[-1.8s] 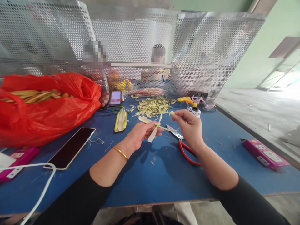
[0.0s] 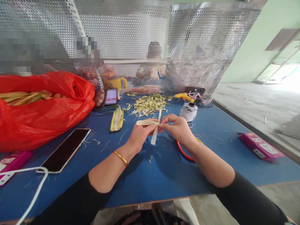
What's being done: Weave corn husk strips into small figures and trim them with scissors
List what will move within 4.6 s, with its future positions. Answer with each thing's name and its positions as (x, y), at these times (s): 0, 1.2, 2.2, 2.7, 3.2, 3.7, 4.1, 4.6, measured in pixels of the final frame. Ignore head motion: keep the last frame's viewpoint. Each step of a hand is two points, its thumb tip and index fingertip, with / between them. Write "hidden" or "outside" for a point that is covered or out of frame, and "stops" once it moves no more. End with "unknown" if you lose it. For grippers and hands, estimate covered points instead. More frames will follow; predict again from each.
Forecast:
right hand: (159, 125)/(161, 127) (160, 121)/(157, 125) (162, 121)/(158, 127) (155, 129)/(151, 133) (158, 123)/(161, 126) (160, 121)/(165, 125) (159, 121)/(164, 125) (158, 123)/(160, 116)

